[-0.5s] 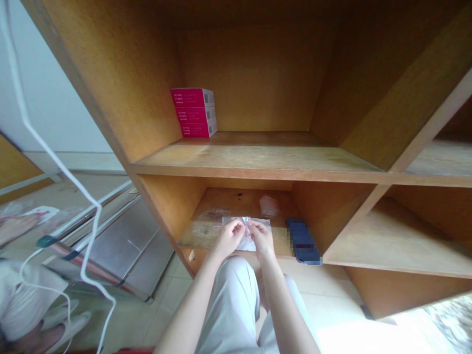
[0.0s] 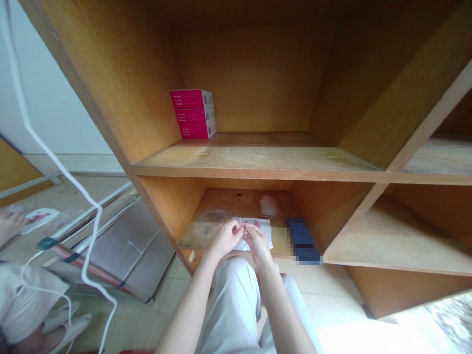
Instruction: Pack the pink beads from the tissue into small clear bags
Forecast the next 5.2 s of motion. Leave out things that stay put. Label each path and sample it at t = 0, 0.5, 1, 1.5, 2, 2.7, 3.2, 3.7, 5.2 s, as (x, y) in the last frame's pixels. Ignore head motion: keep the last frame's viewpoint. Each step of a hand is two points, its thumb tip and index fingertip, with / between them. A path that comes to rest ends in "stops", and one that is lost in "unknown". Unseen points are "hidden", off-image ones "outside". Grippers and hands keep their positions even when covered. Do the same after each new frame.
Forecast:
small clear zip bag: (240, 227) (239, 229) (238, 228) (236, 225) (229, 221) (236, 230) (233, 228) (232, 226) (231, 223)
left hand: (241, 230)/(239, 234) (238, 227)/(239, 232) (233, 230)/(233, 233) (235, 228)/(235, 232) (238, 230)/(240, 230) (244, 242)/(244, 218) (241, 236)/(241, 215) (238, 231)/(240, 215) (236, 224)/(229, 213)
right hand: (247, 226)/(244, 226) (242, 230)/(238, 229) (242, 230)/(238, 231) (242, 230)/(236, 227) (243, 227)/(233, 228) (240, 228)/(237, 227) (239, 228)/(236, 230) (237, 231)/(236, 234) (260, 229)/(257, 226)

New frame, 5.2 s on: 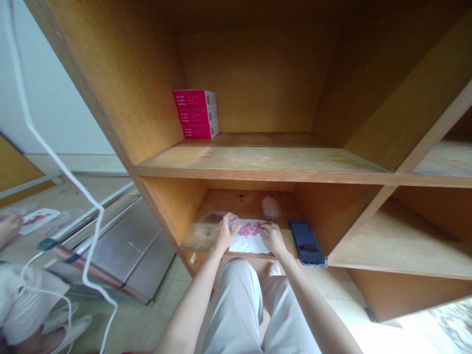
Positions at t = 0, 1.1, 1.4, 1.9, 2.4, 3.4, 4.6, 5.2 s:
right hand: (263, 231)/(260, 228) (258, 229)/(257, 230) (258, 229)/(256, 230) (241, 215)/(239, 215) (235, 220)/(230, 221) (260, 226)/(257, 227) stops

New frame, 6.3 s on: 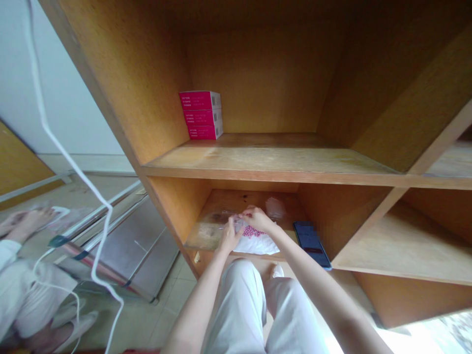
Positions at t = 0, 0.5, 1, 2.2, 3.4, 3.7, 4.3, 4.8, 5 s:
right hand: (241, 215)/(241, 220) (266, 223)/(262, 226) (267, 224)/(264, 227) (244, 221)/(240, 222) (257, 221)/(255, 223) (253, 238)/(256, 239) (249, 236)/(252, 236) (251, 220)/(249, 219) (244, 226)/(241, 227)

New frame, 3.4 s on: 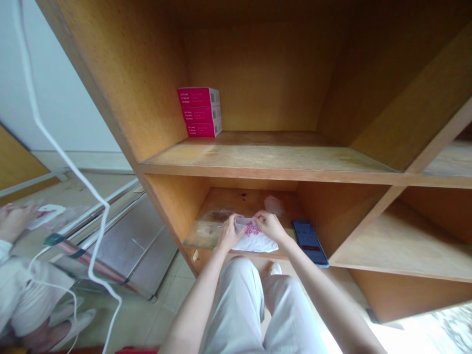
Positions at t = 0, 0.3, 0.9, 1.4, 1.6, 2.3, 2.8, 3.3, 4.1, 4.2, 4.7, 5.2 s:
right hand: (256, 220)/(254, 222) (252, 237)/(254, 238) (247, 235)/(250, 234) (250, 218)/(248, 218) (243, 225)/(240, 225) (264, 228)/(264, 229) (263, 231)/(263, 232) (265, 228)/(263, 229) (241, 223)/(242, 228) (243, 220)/(240, 223) (263, 230)/(261, 231) (267, 231)/(265, 231)

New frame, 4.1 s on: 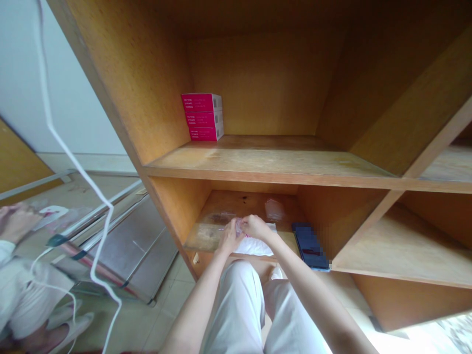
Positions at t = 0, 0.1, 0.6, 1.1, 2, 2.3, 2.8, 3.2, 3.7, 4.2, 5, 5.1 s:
left hand: (243, 232)/(240, 221) (243, 232)/(240, 220) (245, 231)/(240, 219) (245, 230)/(240, 219) (243, 233)/(240, 220) (244, 233)/(239, 220) (242, 233)/(237, 219) (243, 232)/(236, 217) (233, 222)/(237, 226) (233, 223)/(235, 227) (235, 228)/(235, 231) (235, 228)/(235, 230)
right hand: (242, 225)/(243, 231) (244, 222)/(241, 226) (263, 233)/(262, 235) (268, 234)/(266, 234) (245, 226)/(242, 227) (244, 224)/(245, 229) (239, 230)/(239, 234) (243, 225)/(243, 231) (246, 228)/(242, 218) (242, 226)/(245, 232) stops

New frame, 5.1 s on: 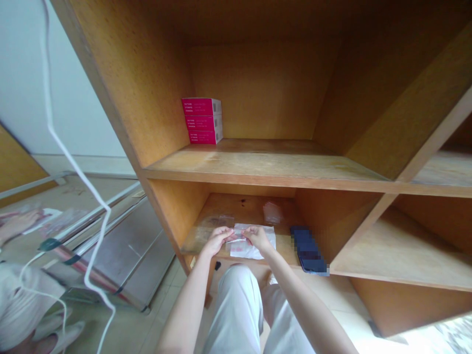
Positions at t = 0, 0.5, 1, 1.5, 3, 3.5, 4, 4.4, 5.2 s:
small clear zip bag: (236, 236) (234, 237) (232, 238) (233, 238) (241, 234) (228, 223) stops
left hand: (233, 231)/(234, 234) (235, 233)/(235, 235) (235, 234)/(235, 237) (235, 235)/(235, 237) (234, 237)/(239, 230) (224, 222)/(223, 217) (219, 224)/(219, 219) stops
right hand: (242, 230)/(245, 238) (239, 232)/(239, 238) (238, 234)/(237, 237) (237, 235)/(237, 239) (249, 224)/(248, 226) (275, 222)/(272, 223) (276, 226)/(273, 226) (275, 227)/(273, 227) (273, 213)/(276, 209)

